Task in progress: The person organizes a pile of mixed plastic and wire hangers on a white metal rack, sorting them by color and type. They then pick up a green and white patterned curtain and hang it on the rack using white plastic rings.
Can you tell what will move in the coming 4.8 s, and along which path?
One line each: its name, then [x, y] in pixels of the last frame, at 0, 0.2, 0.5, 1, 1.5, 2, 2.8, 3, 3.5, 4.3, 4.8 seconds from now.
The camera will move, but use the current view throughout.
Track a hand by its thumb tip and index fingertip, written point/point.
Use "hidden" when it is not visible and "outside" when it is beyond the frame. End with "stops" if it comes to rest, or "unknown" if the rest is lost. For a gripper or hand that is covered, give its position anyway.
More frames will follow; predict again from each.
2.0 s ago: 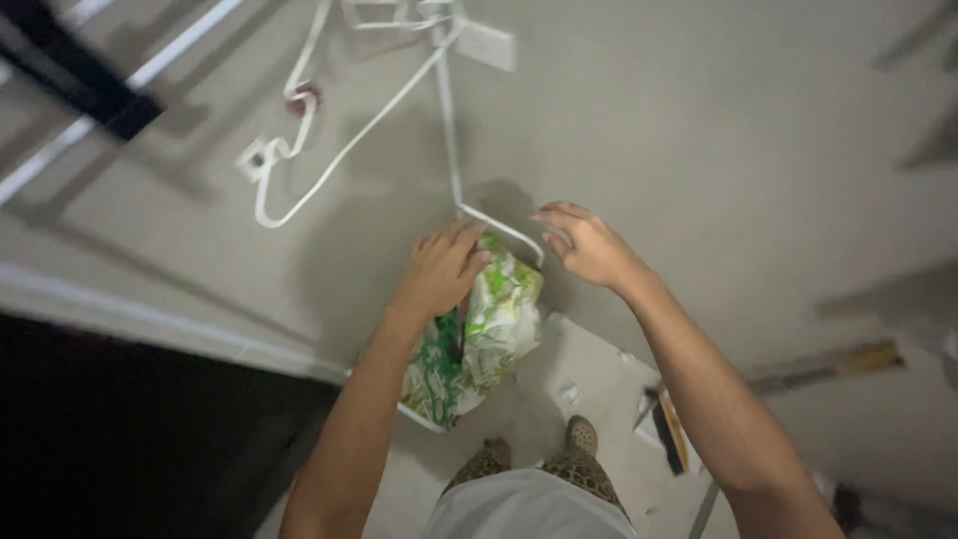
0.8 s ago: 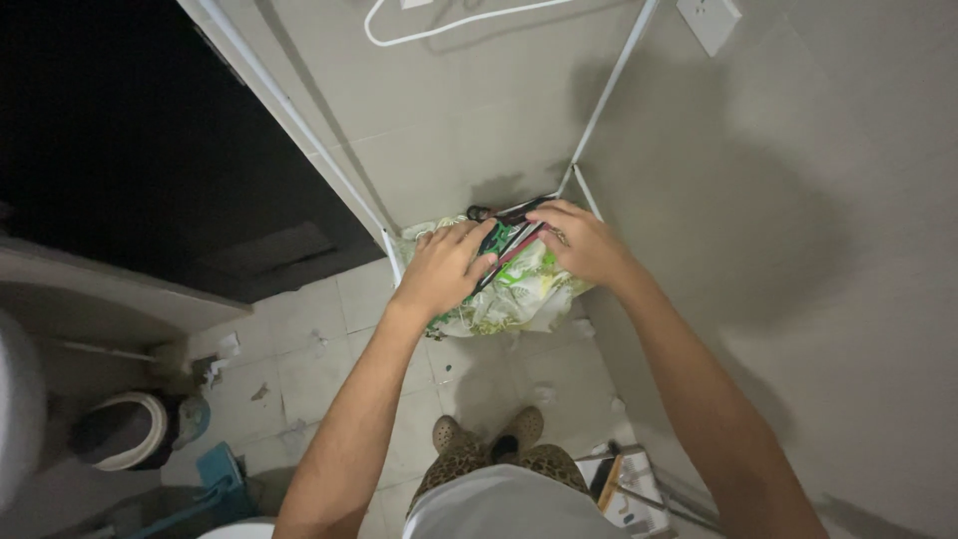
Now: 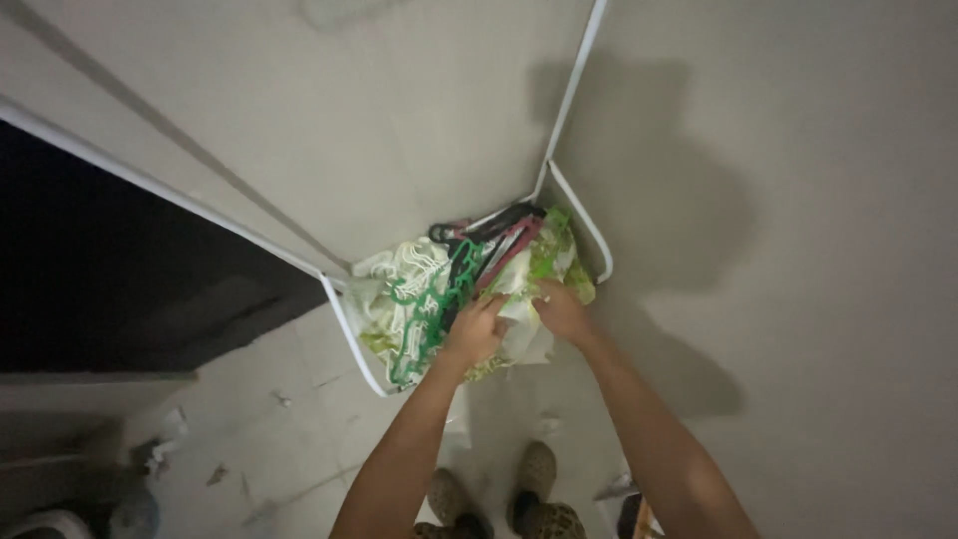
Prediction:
lime green plastic hanger: [539, 266] [539, 266] [539, 266] [537, 257] [518, 238] [503, 215] [58, 109] outside outside outside outside
left hand: [504, 323]/[507, 294] [508, 323]/[512, 307] [510, 326]/[506, 316] [508, 336]/[509, 310] [487, 273]/[487, 277] [437, 251]/[428, 264] outside outside outside outside outside
right hand: [535, 300]/[539, 280] [535, 306]/[542, 280] [534, 307]/[536, 285] [547, 297]/[545, 282] [535, 296]/[535, 279] [470, 248]/[470, 227] outside outside outside outside outside

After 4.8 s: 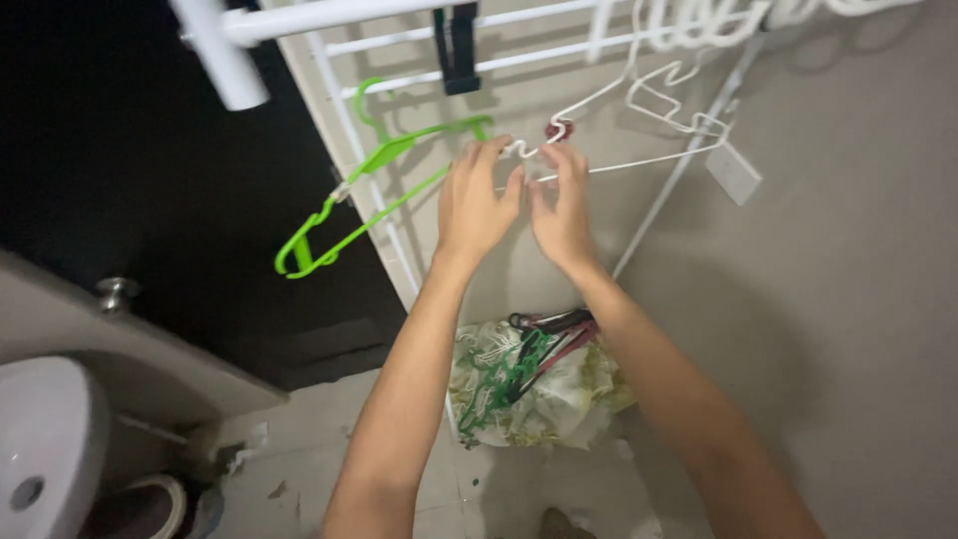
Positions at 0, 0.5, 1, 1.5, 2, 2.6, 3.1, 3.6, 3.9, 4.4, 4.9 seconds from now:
white notched wire hanger: [621, 123] [626, 121] [585, 119] [472, 194] [481, 172] [596, 145] [639, 132] stops
white notched wire hanger: [681, 93] [681, 93] [681, 93] [681, 93] [681, 93] [681, 93] [700, 105] [678, 102] [632, 142] [645, 138] [667, 127]
left hand: [518, 173]/[506, 140] [541, 126]/[537, 125] [469, 143]/[471, 140] [365, 255]/[366, 251] [403, 224]/[405, 217] [530, 197]/[534, 191] [678, 112]/[659, 103] [655, 114]/[652, 122] [572, 206]/[576, 205] [577, 184]/[579, 180] [618, 169]/[616, 170]
right hand: [534, 185]/[543, 146] [554, 178]/[578, 109] [484, 205]/[515, 119] [412, 300]/[406, 225] [429, 258]/[439, 189] [565, 230]/[590, 167] [665, 163]/[688, 133] [664, 166]/[676, 131] [609, 227]/[613, 195] [603, 228]/[615, 185] [624, 211]/[644, 172]

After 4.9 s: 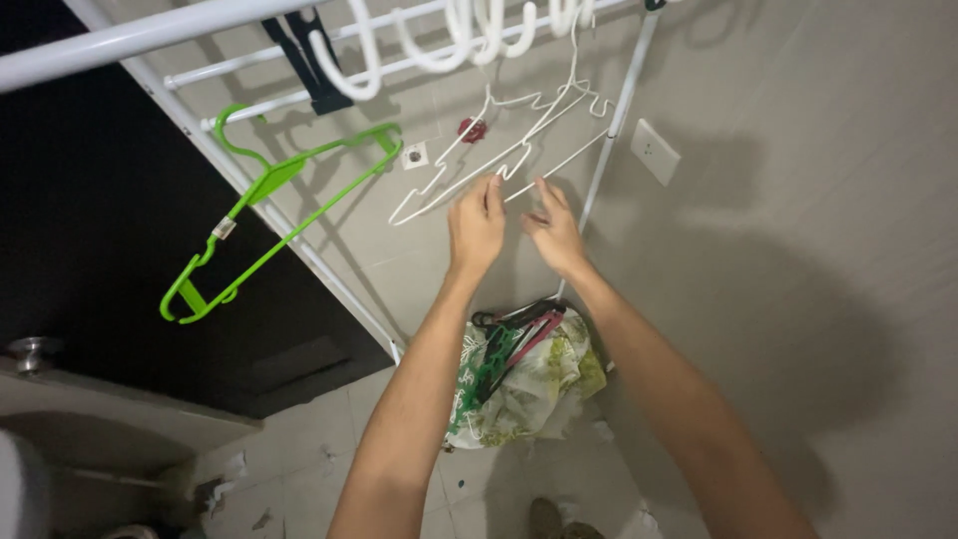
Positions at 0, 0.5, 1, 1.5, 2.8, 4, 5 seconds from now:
plain white wire hanger: hidden hidden hidden hidden [421, 384] [318, 320] [402, 130]
left hand: [497, 180]/[500, 180] [510, 162]/[506, 162] [459, 283]/[461, 279] [463, 406]/[464, 404] [424, 419]/[412, 398] [275, 358]/[270, 346] [352, 170]/[345, 151]
right hand: [524, 218]/[539, 176] [550, 214]/[569, 170] [546, 296]/[546, 265] [504, 389]/[503, 373] [483, 391]/[486, 371] [414, 313]/[413, 296] [424, 291]/[416, 284]

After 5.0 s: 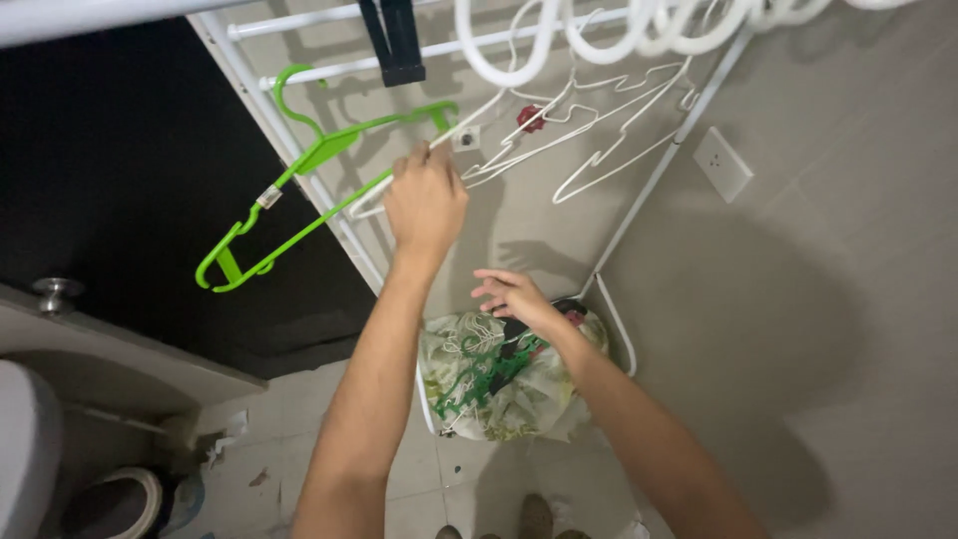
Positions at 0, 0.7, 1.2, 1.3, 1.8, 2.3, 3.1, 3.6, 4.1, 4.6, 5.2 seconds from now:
white notched wire hanger: [566, 120] [566, 120] [566, 120] [566, 156] [576, 154] [604, 143] [576, 154] stops
plain white wire hanger: [501, 135] [478, 171] [450, 198] [451, 202] [457, 195] [509, 161] [584, 155] [508, 173] [474, 172] stops
left hand: [448, 168]/[443, 149] [424, 194]/[423, 175] [399, 228]/[404, 211] [406, 232]/[407, 211] [402, 247]/[405, 212] [442, 206]/[448, 147] [535, 203]/[535, 149] [445, 238]/[445, 221] [387, 314]/[390, 306] [470, 363]/[474, 359] [484, 401]/[466, 383]
right hand: [486, 283]/[476, 274] [486, 220]/[484, 198] [488, 227]/[488, 209] [491, 226]/[496, 210] [507, 233]/[509, 216] [536, 224]/[533, 216] [556, 236]/[558, 213] [517, 258]/[533, 231] [475, 309]/[483, 295] [521, 353]/[525, 343] [512, 372]/[525, 352]

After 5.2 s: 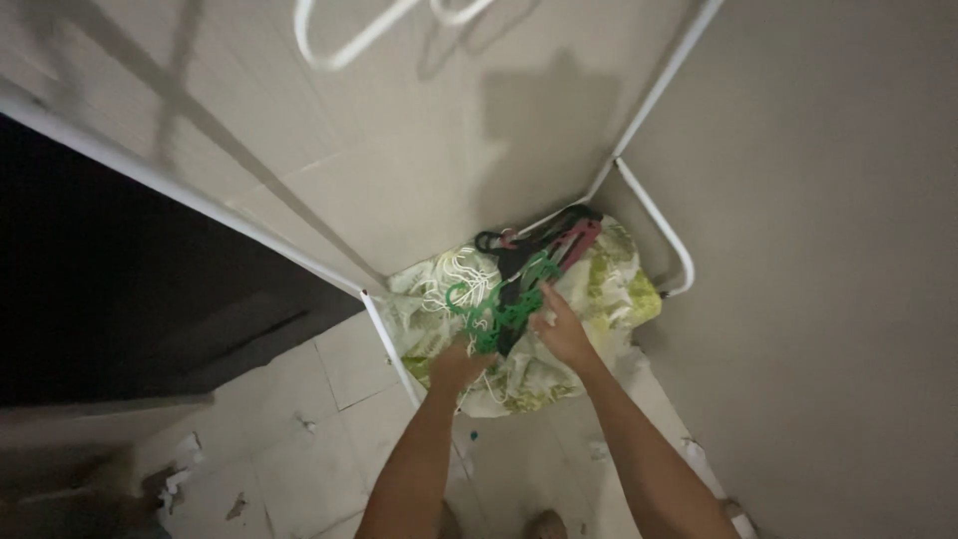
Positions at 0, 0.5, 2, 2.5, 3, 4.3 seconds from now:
left hand: [497, 357]/[465, 336] [466, 342]/[461, 320] unknown
right hand: [530, 313]/[542, 281] [533, 316]/[542, 288] outside [182, 51]/outside [304, 142]/[259, 62] [539, 353]/[552, 310]

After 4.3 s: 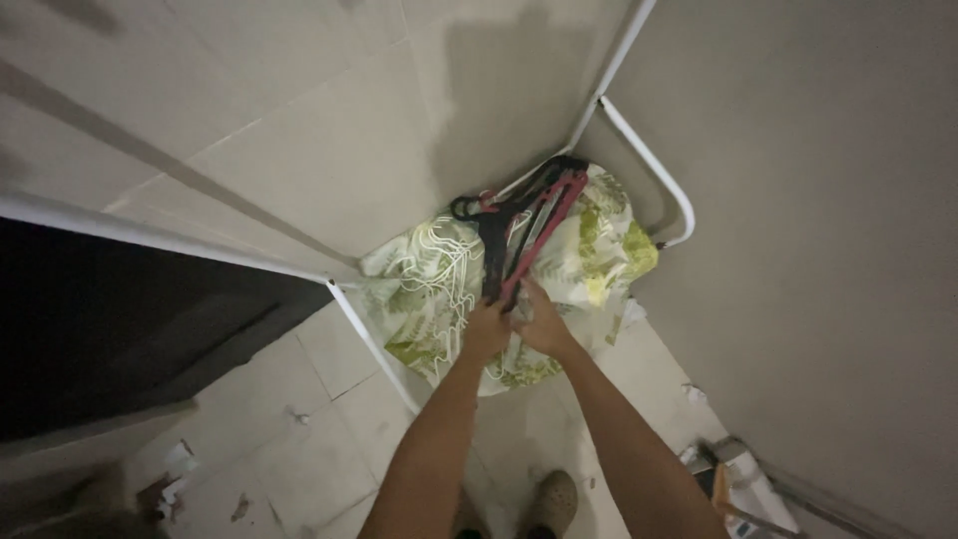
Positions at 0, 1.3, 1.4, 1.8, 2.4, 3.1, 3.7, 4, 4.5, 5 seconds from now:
black plastic hanger: [512, 225] [531, 222] [536, 215] [444, 188] hidden hidden hidden hidden hidden hidden
left hand: [508, 316]/[508, 300] [480, 323]/[477, 295] [471, 325]/[474, 295] [373, 333]/[370, 319] unknown
right hand: [510, 319]/[523, 276] [526, 285]/[528, 268] [521, 277]/[527, 259] [417, 271]/[430, 267] [220, 258]/[223, 260] [166, 268]/[176, 224] [221, 257]/[217, 212] [323, 228]/[322, 202] [507, 274]/[501, 265] [515, 296]/[526, 266]

